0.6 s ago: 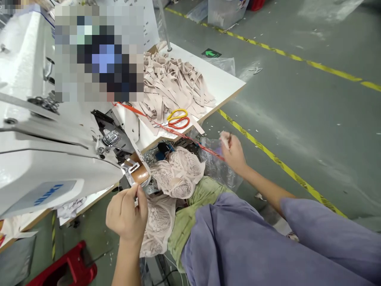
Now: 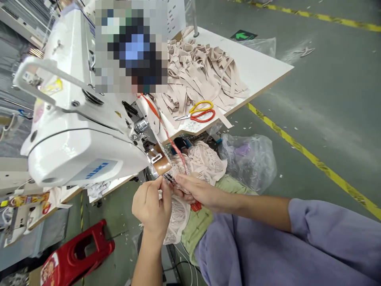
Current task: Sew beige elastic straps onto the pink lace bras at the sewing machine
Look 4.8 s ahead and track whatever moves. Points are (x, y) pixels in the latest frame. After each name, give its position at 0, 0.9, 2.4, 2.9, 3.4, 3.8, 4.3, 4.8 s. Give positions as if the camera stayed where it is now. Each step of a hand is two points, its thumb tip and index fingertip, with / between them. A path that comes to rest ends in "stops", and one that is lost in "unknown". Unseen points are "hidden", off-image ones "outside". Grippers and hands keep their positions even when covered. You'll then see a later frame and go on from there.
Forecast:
thread snips on a red cord: (173, 181) (188, 174) (204, 163) (174, 173) (228, 137) hidden hidden hidden
left hand: (162, 183)/(164, 182) (146, 168)/(148, 179) (157, 172)/(160, 175) (166, 174)/(168, 177) (153, 167)/(158, 179) stops
right hand: (174, 175)/(175, 191) (180, 177)/(180, 184) (197, 151)/(197, 162) (173, 169)/(178, 179) (223, 144)/(224, 136) (220, 147)/(220, 140) (218, 149)/(217, 142) (213, 151)/(212, 144)

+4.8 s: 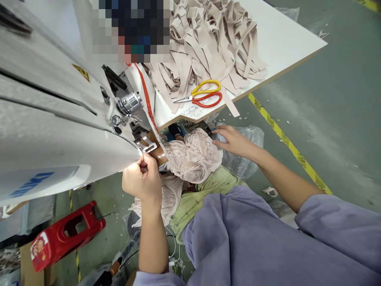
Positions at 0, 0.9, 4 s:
pink lace bra: (169, 197) (169, 197) (202, 216)
left hand: (144, 158)/(149, 174) (146, 161)/(148, 165) (163, 201)/(163, 208)
right hand: (213, 141)/(211, 133) (147, 150)/(145, 155) (147, 96)/(148, 107)

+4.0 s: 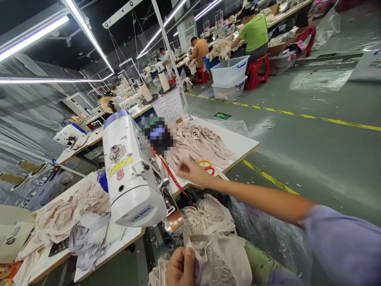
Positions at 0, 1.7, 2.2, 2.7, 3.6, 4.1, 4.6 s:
pink lace bra: (219, 259) (194, 246) (196, 249) (199, 243) (197, 236) (196, 233) (199, 231)
left hand: (190, 246)/(191, 269) (171, 231)/(172, 226) (171, 233)/(171, 225) (172, 232)/(174, 225) (175, 232)/(176, 225) (175, 237)/(171, 227) (192, 231)/(179, 215)
right hand: (175, 176)/(173, 180) (170, 201)/(170, 202) (169, 199)/(171, 201) unknown

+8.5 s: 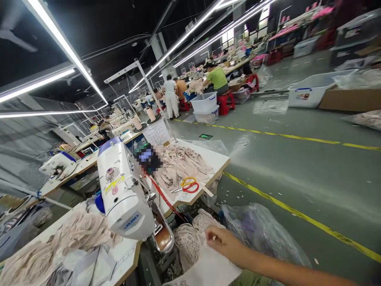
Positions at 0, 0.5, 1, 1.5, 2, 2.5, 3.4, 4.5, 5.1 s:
pink lace bra: (208, 269) (212, 275) (193, 279) outside outside (172, 279) (168, 285) outside (172, 276)
right hand: (208, 246)/(205, 246) (200, 273)/(197, 271) (182, 262)/(184, 266) outside (197, 253)/(197, 256) (179, 281)/(183, 282) (181, 279)/(179, 280) (186, 285)/outside (191, 267)/(189, 261)

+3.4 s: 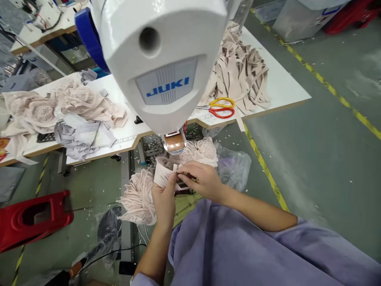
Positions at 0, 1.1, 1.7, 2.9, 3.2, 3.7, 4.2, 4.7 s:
pink lace bra: (166, 173) (168, 176) (172, 169) (185, 162) (181, 162) (185, 168) (164, 149) (164, 147)
beige elastic strap: (180, 184) (187, 182) (186, 186) (204, 166) (203, 164) (207, 168) (184, 137) (181, 140)
left hand: (174, 172)/(175, 169) (182, 182)/(185, 181) (182, 173)/(180, 169) (198, 168)/(194, 164) (196, 164)/(192, 162) (150, 185)/(154, 154) (175, 164)/(178, 146) (180, 160)/(179, 138)
right hand: (182, 175)/(177, 174) (184, 180)/(187, 185) (198, 172)/(197, 167) (200, 170)/(197, 171) (198, 167)/(194, 167) (194, 157)/(189, 159) (184, 139)/(188, 142) (184, 134)/(182, 136)

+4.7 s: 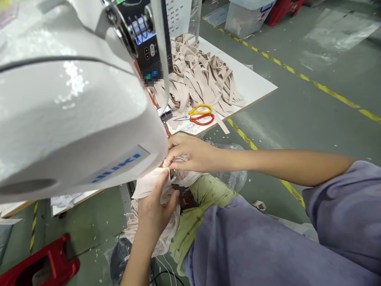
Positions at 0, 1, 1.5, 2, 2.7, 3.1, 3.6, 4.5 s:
pink lace bra: (152, 184) (151, 187) (179, 175) (183, 171) (158, 181) (160, 181) (192, 191) (181, 194)
beige elastic strap: (169, 172) hidden hidden hidden hidden hidden (234, 212) (179, 198)
left hand: (174, 191)/(166, 170) (170, 189)/(167, 170) (172, 182)/(160, 164) (173, 181)/(160, 163) (174, 181)/(162, 163) (177, 185)/(145, 173) (208, 225)/(207, 207) (179, 202)/(184, 206)
right hand: (170, 166)/(168, 168) (165, 153)/(159, 143) unknown

